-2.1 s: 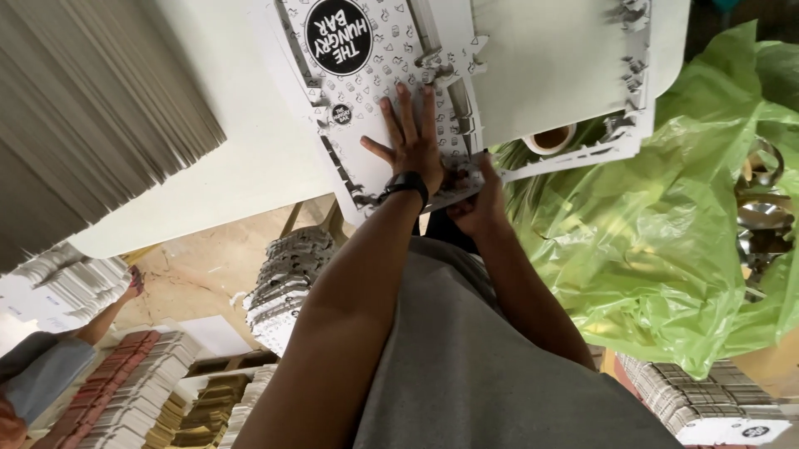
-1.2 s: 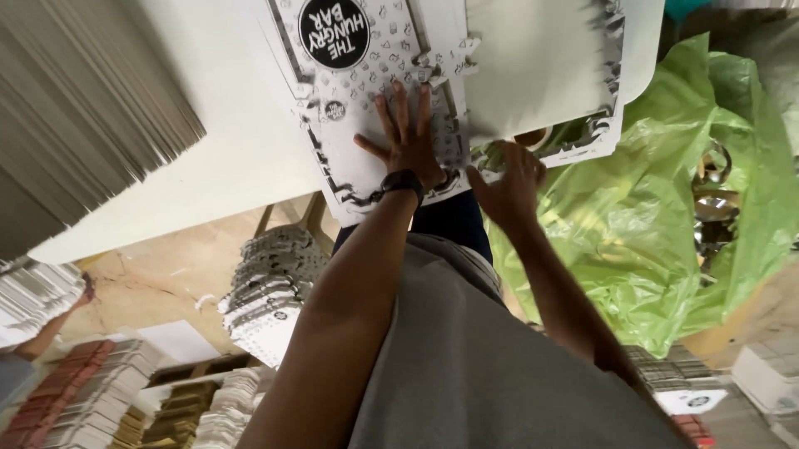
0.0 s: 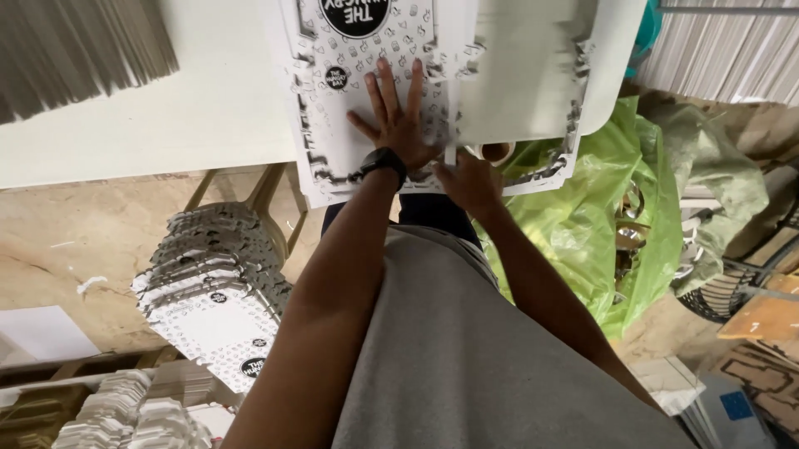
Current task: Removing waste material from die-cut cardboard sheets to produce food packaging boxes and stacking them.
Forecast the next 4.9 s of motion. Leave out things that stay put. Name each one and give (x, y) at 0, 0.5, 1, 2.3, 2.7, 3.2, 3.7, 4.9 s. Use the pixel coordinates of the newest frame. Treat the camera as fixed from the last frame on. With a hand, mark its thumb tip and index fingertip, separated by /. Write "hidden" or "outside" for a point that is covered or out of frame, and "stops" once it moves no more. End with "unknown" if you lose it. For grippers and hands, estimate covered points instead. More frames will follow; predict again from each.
white die-cut cardboard waste frames: (456, 62) (456, 43) (450, 39) (460, 38) (453, 36) (454, 38) (454, 42) (505, 30)
stack of printed Hungry Bar box blanks: (368, 60) (372, 49) (360, 45) (375, 53) stops
left hand: (418, 144)/(415, 62) (424, 163)/(428, 75) (424, 168)/(427, 74) (302, 92)/(297, 43) (312, 98)/(307, 60) (306, 104)/(306, 63) (307, 109)/(301, 65) (306, 83)/outside
right hand: (434, 162)/(451, 157) (431, 163)/(438, 166) (428, 157)/(443, 170) (440, 158)/(461, 153) (524, 103)/(535, 82) (587, 55)/outside (585, 52)/(590, 15) (741, 14)/outside

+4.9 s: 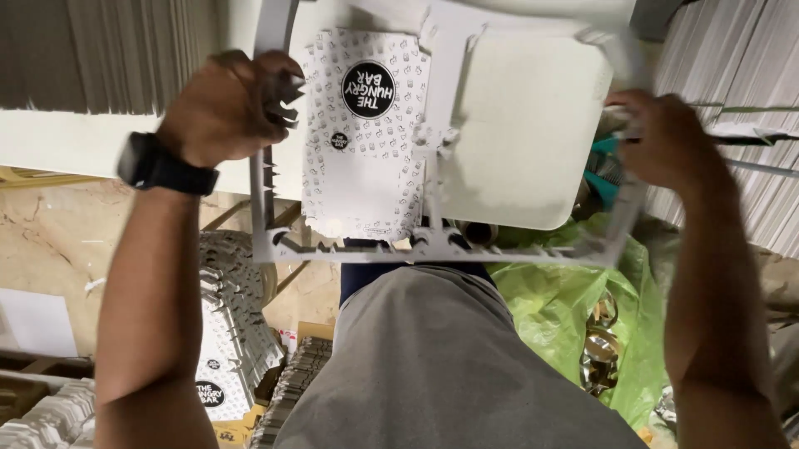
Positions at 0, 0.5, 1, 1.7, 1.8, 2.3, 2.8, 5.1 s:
white die-cut cardboard waste frames: (439, 131) (449, 110) (451, 109) (455, 118) (458, 113) (453, 132) (459, 131) outside
left hand: (280, 137)/(303, 88) (322, 127)/(330, 96) (316, 121)/(325, 93) (337, 131)/(345, 95) (362, 129)/(370, 81) (343, 157)/(340, 114) (331, 161)/(338, 129) outside
right hand: (632, 154)/(607, 107) (585, 140)/(574, 105) (579, 139)/(574, 108) (584, 138)/(573, 108) (586, 138)/(572, 108) (584, 138)/(571, 114) (587, 140)/(575, 115) outside

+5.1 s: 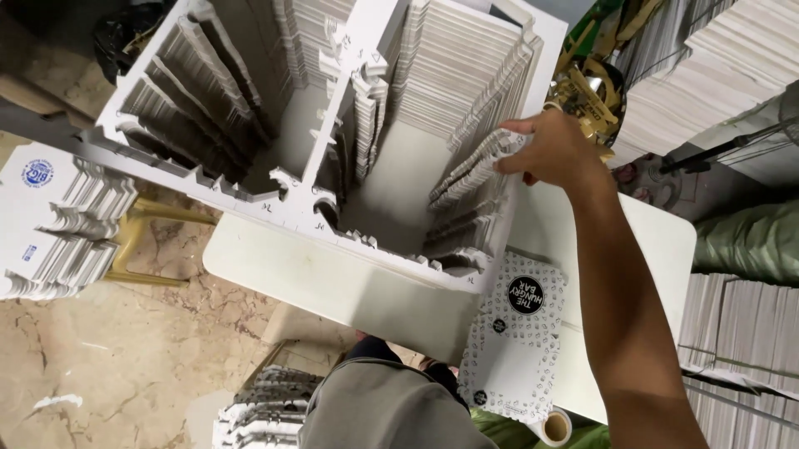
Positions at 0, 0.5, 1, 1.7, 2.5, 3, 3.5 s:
white die-cut cardboard waste frames: (337, 100) (353, 107) (371, 123) (362, 122) (380, 97) stops
stack of printed Hungry Bar box blanks: (516, 334) (516, 334) (516, 334) (516, 334) (523, 338) (633, 407) (549, 344)
right hand: (499, 170)/(502, 130) (493, 173)/(506, 136) (498, 178)/(502, 140) (493, 177)/(504, 130) (524, 393)/(508, 401) outside (647, 403)/(650, 392)

